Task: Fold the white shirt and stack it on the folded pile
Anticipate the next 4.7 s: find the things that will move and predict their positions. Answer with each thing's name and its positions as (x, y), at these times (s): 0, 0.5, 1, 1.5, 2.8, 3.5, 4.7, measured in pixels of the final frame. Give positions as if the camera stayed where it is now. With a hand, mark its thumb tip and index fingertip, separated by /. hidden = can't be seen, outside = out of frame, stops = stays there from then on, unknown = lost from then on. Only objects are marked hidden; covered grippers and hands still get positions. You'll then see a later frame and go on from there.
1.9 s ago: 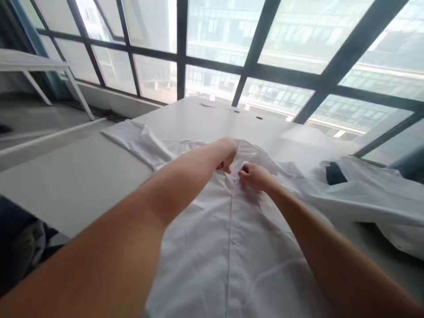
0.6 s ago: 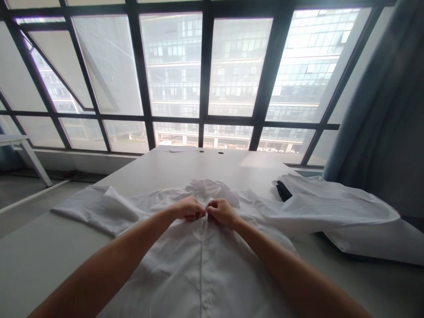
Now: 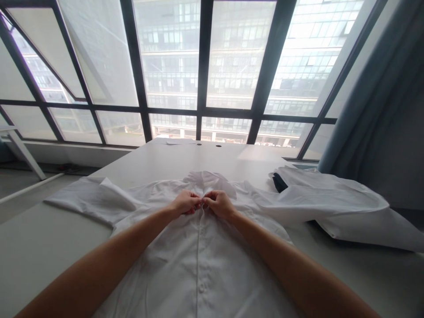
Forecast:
white button-up shirt: (200, 249) (200, 250) (200, 250) (199, 249) (198, 233) stops
left hand: (206, 200)/(201, 205) (206, 200)/(199, 207) (209, 199)/(199, 206) (203, 200)/(199, 204) (200, 178)/(197, 178) (183, 191)/(186, 176) (186, 171)/(185, 169)
right hand: (205, 201)/(202, 204) (202, 202)/(202, 204) (204, 202)/(201, 196) (204, 200)/(204, 205) (224, 178)/(224, 180) (228, 170)/(226, 174) (229, 169)/(228, 165)

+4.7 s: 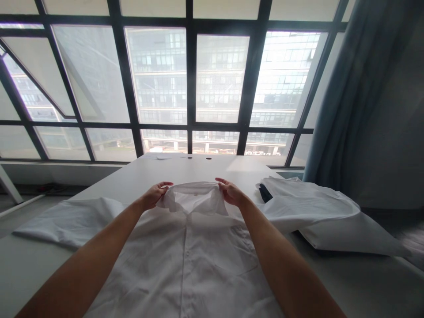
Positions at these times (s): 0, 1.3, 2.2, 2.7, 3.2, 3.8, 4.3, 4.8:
left hand: (173, 188)/(173, 185) (209, 205)/(208, 205) (202, 217)/(205, 215) (199, 216)/(205, 212) unknown
right hand: (216, 184)/(215, 180) (213, 186)/(213, 178) (215, 193)/(209, 187) (213, 196)/(207, 199) (213, 194)/(208, 190) (217, 208)/(212, 204) (186, 193)/(190, 200) (202, 190)/(199, 195)

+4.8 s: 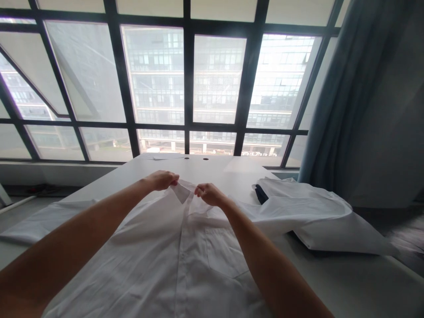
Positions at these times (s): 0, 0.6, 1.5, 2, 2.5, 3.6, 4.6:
left hand: (174, 183)/(173, 186) (161, 209)/(163, 204) (185, 196)/(184, 198) (186, 199)/(181, 206) unknown
right hand: (198, 191)/(195, 196) (208, 207)/(210, 197) (191, 197)/(190, 197) (187, 204)/(187, 203) (188, 204)/(187, 202) (188, 203)/(186, 203) (187, 202)/(186, 206)

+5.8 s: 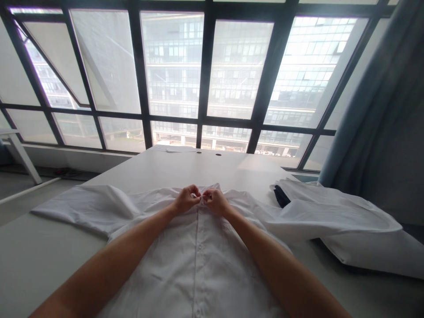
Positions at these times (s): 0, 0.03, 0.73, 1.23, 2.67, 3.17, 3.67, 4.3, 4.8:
white button-up shirt: (199, 249) (199, 249) (199, 247) (201, 233) (212, 220) (211, 224) (209, 229) (210, 230) (209, 234)
left hand: (201, 198)/(199, 197) (201, 198)/(199, 197) (195, 192)/(200, 191) (197, 177)/(194, 175) (193, 181)/(191, 178) unknown
right hand: (205, 198)/(201, 199) (205, 198)/(202, 199) (217, 197)/(214, 194) (221, 183)/(219, 181) (231, 182)/(234, 180) (227, 201)/(229, 201) (228, 202)/(229, 200) (219, 197)/(221, 193) (235, 185)/(222, 168)

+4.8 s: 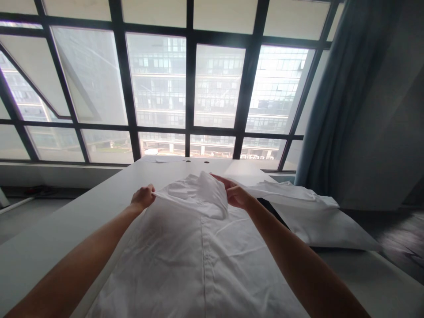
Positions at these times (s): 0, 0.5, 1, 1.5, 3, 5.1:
white button-up shirt: (201, 237) (203, 234) (201, 227) (200, 227) (205, 220) (204, 237)
left hand: (154, 194)/(154, 193) (168, 190)/(164, 190) (180, 184)/(177, 184) (174, 178)/(172, 181) (181, 187)/(178, 182) (181, 200)/(179, 197)
right hand: (219, 191)/(209, 177) (231, 232)/(235, 229) (237, 233)/(236, 234) (241, 242)/(241, 237) (217, 267)/(204, 237) (282, 168)/(277, 164)

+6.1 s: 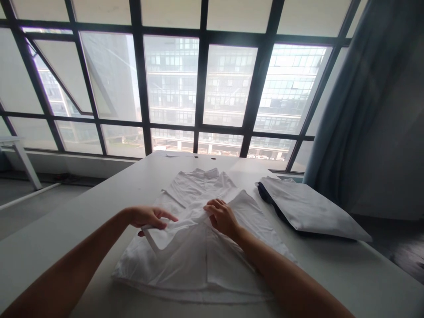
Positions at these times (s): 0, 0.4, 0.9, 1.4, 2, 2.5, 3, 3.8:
white button-up shirt: (204, 228) (204, 228) (204, 229) (204, 229) (205, 231) (211, 224) (213, 219) (212, 221)
left hand: (166, 228)/(178, 221) (166, 237)/(171, 235) (180, 263)/(191, 241) (183, 228)/(173, 235) (191, 264)/(201, 235) unknown
right hand: (212, 215)/(204, 212) (209, 229)/(205, 224) (210, 218)/(209, 217) (213, 218)/(208, 220) (207, 233)/(208, 213) (245, 216)/(239, 213) (259, 209)/(253, 212) (242, 216)/(242, 206)

